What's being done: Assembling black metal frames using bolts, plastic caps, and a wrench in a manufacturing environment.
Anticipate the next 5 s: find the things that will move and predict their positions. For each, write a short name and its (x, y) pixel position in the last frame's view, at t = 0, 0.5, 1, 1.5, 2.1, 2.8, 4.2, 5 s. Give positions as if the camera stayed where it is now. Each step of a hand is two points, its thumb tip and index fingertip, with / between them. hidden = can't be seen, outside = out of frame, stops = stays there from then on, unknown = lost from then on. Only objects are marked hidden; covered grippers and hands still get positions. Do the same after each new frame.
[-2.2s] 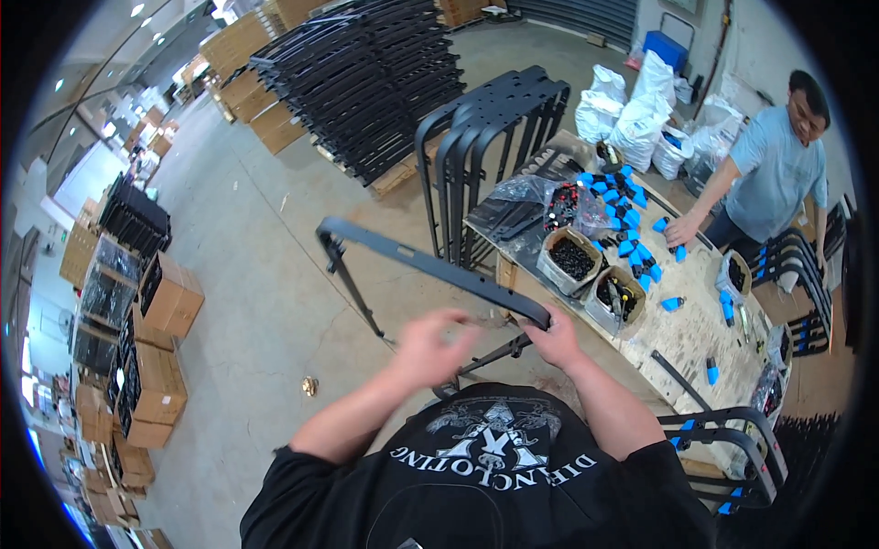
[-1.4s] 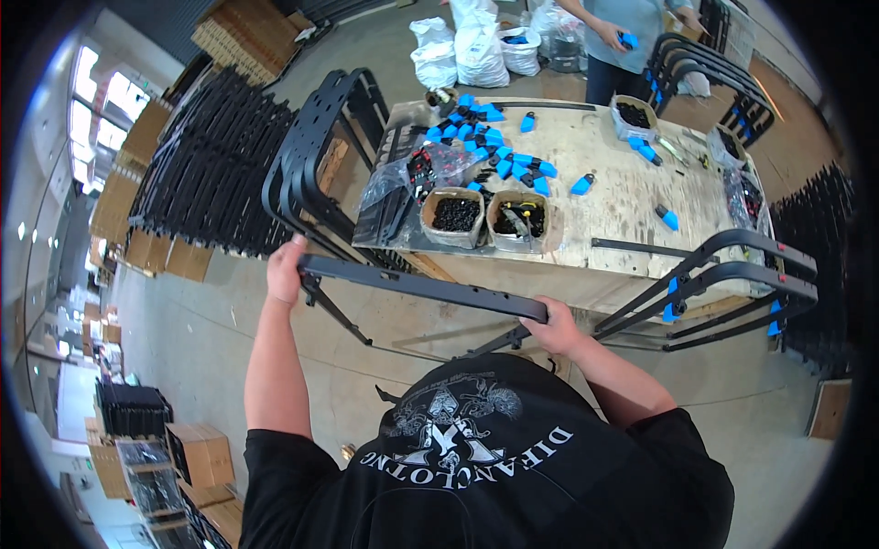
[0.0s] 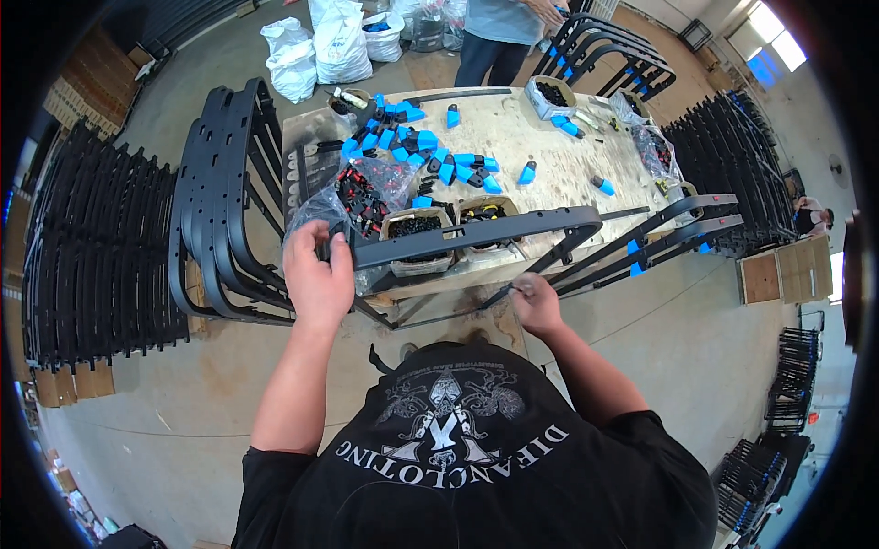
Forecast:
blue and black plastic cap: (490, 184) (490, 184) (490, 184) (490, 184) (490, 184) (490, 184) (490, 184) (477, 163)
handful of black bolts and nuts: hidden hidden hidden hidden (520, 260) (564, 331) (540, 309) (579, 384)
left hand: (335, 238)/(326, 230) (423, 219)/(400, 228) (414, 220)/(393, 227) (418, 219)/(397, 224) (428, 308)/(428, 307) (423, 252)/(419, 242) (475, 302)/(460, 302) (475, 172)/(469, 158)
right hand: (516, 290)/(522, 282) (463, 247)/(465, 242) (472, 246)/(469, 246) (493, 223)/(489, 227) (516, 249)/(518, 257) (564, 313)/(568, 319) (533, 287)/(545, 304) (580, 366)/(584, 374)

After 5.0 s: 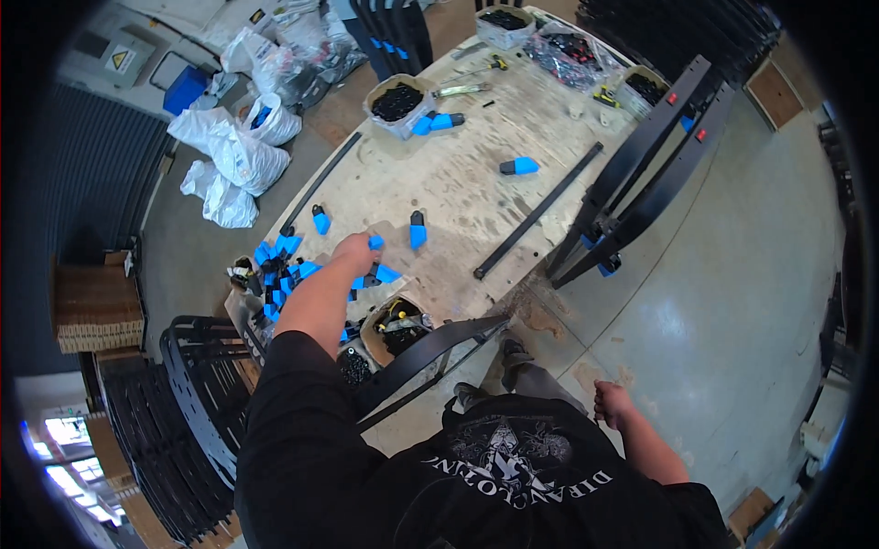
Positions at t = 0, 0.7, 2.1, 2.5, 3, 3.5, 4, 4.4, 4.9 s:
blue and black plastic cap: (375, 243) (373, 425) (448, 407) (501, 383) (492, 383) (490, 352) (492, 348) stops
blue and black plastic cap: hidden (435, 420) (359, 390) stops
handful of black bolts and nuts: (599, 406) hidden (508, 395) (521, 365) (522, 374) (527, 346) (519, 334) (511, 332) (507, 335)
left hand: (377, 256)/(367, 242) (383, 432)/(375, 411) (472, 413)/(465, 409) (526, 385)/(501, 374) (515, 380)/(497, 379) (508, 347)/(496, 341) (505, 348)/(496, 340) (503, 348)/(496, 335) (496, 344)/(492, 331)
right hand: (596, 384)/(602, 393) (434, 453)/(439, 428) (501, 373)/(498, 387) (516, 351)/(501, 351) (509, 363)/(501, 368) (511, 333)/(513, 333) (506, 320)/(500, 323) (494, 319)/(491, 323) (481, 326)/(493, 331)

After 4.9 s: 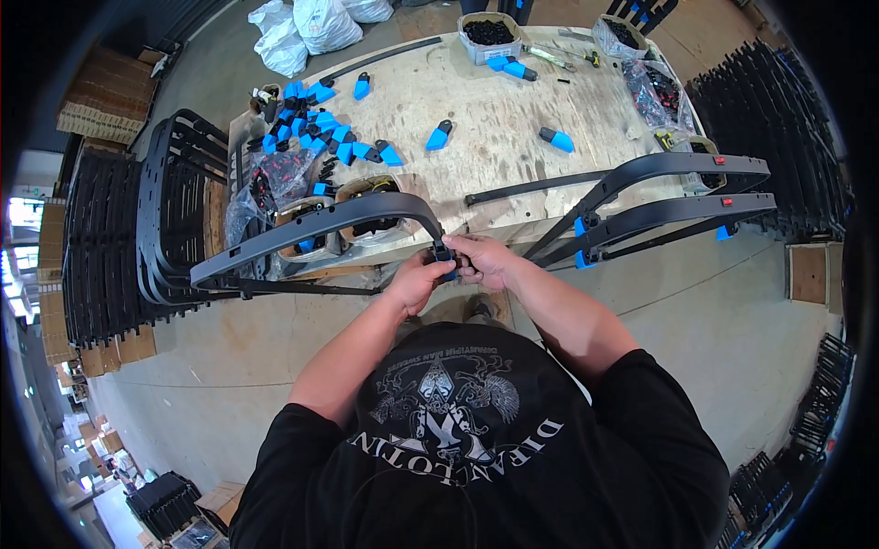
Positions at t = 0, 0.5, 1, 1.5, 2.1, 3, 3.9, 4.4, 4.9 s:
handful of black bolts and nuts: (464, 262) (458, 284) (463, 268) hidden hidden hidden (468, 288) hidden hidden
left hand: (451, 264)/(452, 253) (458, 283)/(454, 264) (430, 264)/(424, 256) (423, 240)/(431, 250) (402, 252)/(406, 257) (349, 349)/(353, 348) (461, 291)/(453, 273) (420, 249)/(424, 253) (429, 238)/(429, 255)
right hand: (447, 239)/(454, 252) (462, 236)/(435, 265) (456, 245)/(453, 258) (446, 250)/(454, 247) (445, 249)/(453, 245) (421, 178)/(422, 170) (466, 267)/(466, 284) (444, 250)/(457, 244) (446, 248)/(456, 243)

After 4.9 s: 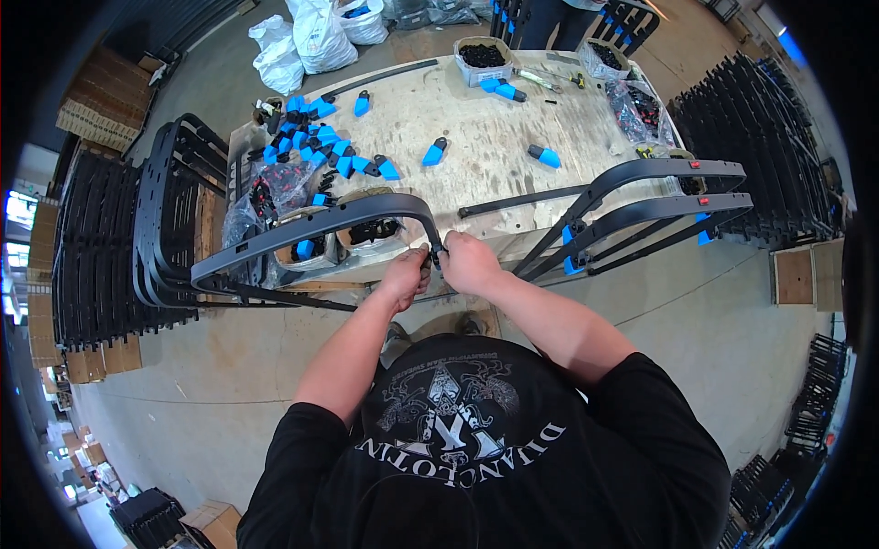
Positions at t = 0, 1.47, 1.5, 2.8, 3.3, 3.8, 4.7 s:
blue and black plastic cap: (305, 248) (305, 248) (305, 248) hidden (278, 322) (255, 323) (271, 309)
handful of black bolts and nuts: hidden hidden hidden hidden (268, 326) (248, 326) hidden
left hand: (426, 247)/(426, 262) (421, 247)/(427, 256) (419, 246)/(426, 253) (304, 245)/(306, 240) (258, 336)/(255, 312) (240, 333)/(240, 327) (251, 305)/(256, 309)
right hand: (443, 255)/(452, 251) (442, 257)/(451, 251) (443, 258)/(451, 251) (425, 322)/(431, 328) (283, 302)/(263, 304) (262, 307)/(248, 314) (271, 323)/(278, 309)

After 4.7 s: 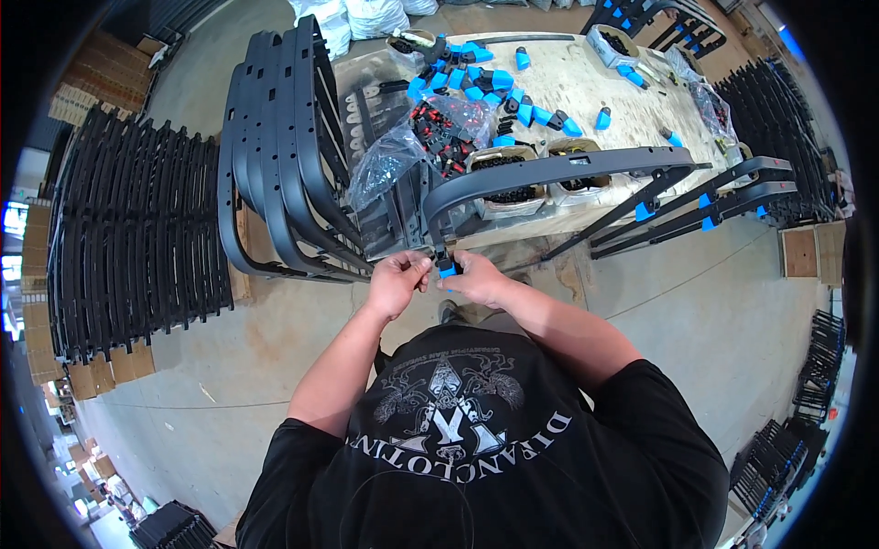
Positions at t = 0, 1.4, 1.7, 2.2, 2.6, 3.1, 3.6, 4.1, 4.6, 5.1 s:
left hand: (425, 262)/(429, 267) (427, 254)/(431, 267) (459, 284)/(454, 265) (456, 280)/(461, 269) (443, 270)/(439, 264) (436, 256)/(426, 261) stops
right hand: (443, 285)/(445, 268) (448, 276)/(445, 270) (487, 237)/(458, 258) (471, 269)/(463, 267) (461, 270)/(456, 271) (454, 252)/(453, 252) (452, 228)/(456, 243) (455, 228)/(455, 249) (448, 240)/(450, 248) (529, 188)/(535, 175)

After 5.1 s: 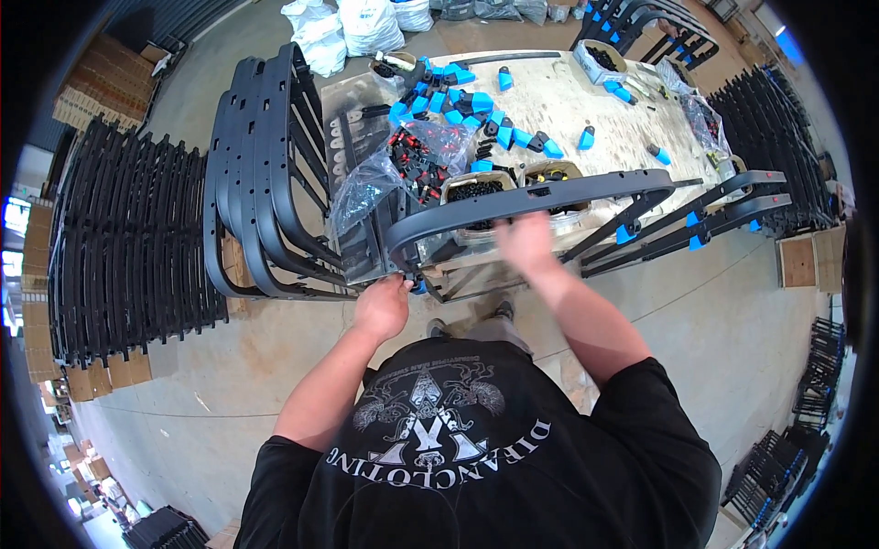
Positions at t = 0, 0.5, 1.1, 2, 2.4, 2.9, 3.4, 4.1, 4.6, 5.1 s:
silver ratchet wrench: hidden hidden (504, 263) (488, 317) (488, 320) (483, 319) (436, 290) (436, 322) stops
yellow and black screwdriver: hidden hidden (472, 272) (376, 290) (373, 286) (379, 282) stops
left hand: (406, 284)/(400, 287) (400, 288)/(395, 290) (470, 285)/(474, 274) (386, 283)/(383, 284) (379, 279)/(381, 280) (386, 276)/(389, 271) (393, 276)/(393, 278) stops
right hand: (499, 214)/(505, 201) (553, 194)/(557, 182) (513, 285)/(500, 269) (484, 333)/(490, 326) (482, 339)/(492, 327) (479, 337)/(484, 328) (438, 300)/(444, 287) (416, 299)/(417, 308) (421, 298)/(429, 300) (420, 313)/(426, 315)

